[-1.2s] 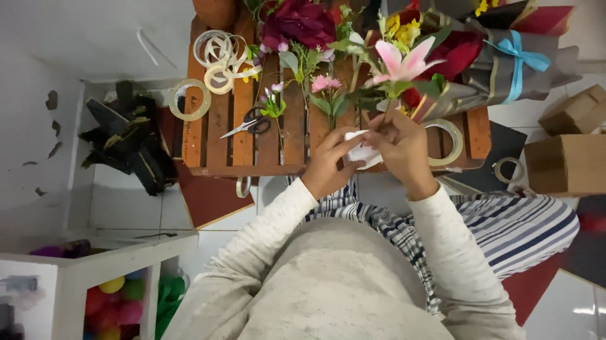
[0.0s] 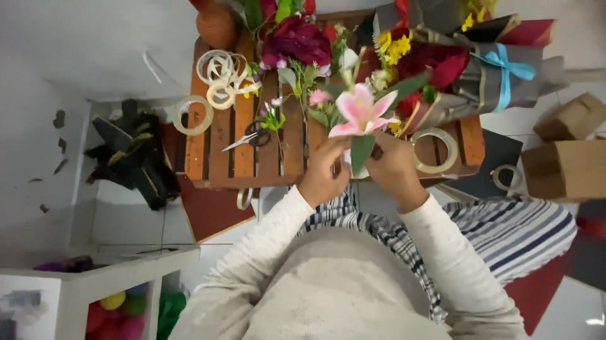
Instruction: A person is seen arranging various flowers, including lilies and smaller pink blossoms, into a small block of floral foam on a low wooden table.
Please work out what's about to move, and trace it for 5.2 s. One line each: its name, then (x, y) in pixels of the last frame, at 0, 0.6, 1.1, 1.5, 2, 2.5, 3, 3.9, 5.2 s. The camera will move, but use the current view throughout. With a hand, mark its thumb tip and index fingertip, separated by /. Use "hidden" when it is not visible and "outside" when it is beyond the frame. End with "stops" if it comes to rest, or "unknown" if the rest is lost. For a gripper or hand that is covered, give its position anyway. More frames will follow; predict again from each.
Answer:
pink lily stem with green leaves: (364, 117) (371, 115) (357, 104) (330, 103) (322, 102) (305, 119) (309, 123) (317, 137) (355, 139)
small white foam block: (354, 164) (359, 162) (349, 155) (347, 155) (344, 153) (344, 150) (350, 151) (350, 151) (353, 162)
left hand: (353, 159)/(360, 138) (358, 150)/(361, 148) (343, 139)/(348, 138) (346, 140)/(349, 140) (348, 142)/(341, 135) (333, 146)/(334, 138) (347, 139)/(346, 134) (343, 150)/(350, 145) (345, 155)/(354, 148)
right hand: (360, 150)/(366, 147) (356, 142)/(367, 149) (350, 139)/(358, 141) (336, 139)/(352, 137) (334, 136)/(352, 137) (334, 140)/(349, 142) (353, 135)/(351, 133) (342, 142)/(342, 141) (356, 148)/(356, 134)

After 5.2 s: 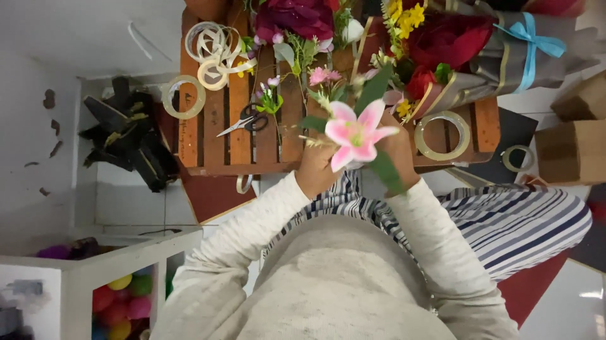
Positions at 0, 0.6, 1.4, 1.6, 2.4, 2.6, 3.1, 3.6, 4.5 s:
pink lily stem with green leaves: (357, 136) (372, 120) (371, 134) (361, 125) (365, 114) (374, 116) (373, 124) (351, 107) (365, 118)
small white foam block: (354, 161) (356, 161) hidden hidden (346, 155) (345, 157) (338, 158) (342, 152) (344, 153)
left hand: (347, 153)/(356, 145) (355, 140)/(367, 149) (358, 148)/(372, 157) (358, 147)/(373, 151) (346, 144)/(345, 144) (348, 144)/(348, 145) (345, 145)/(344, 149) (345, 152)/(345, 138) (348, 155)/(349, 131)
right hand: (358, 145)/(357, 130) (365, 134)/(372, 153) (361, 142)/(365, 135) (366, 135)/(367, 132) (346, 142)/(354, 142) (345, 141)/(351, 146) (353, 145)/(354, 139) (350, 143)/(349, 135) (353, 143)/(358, 134)

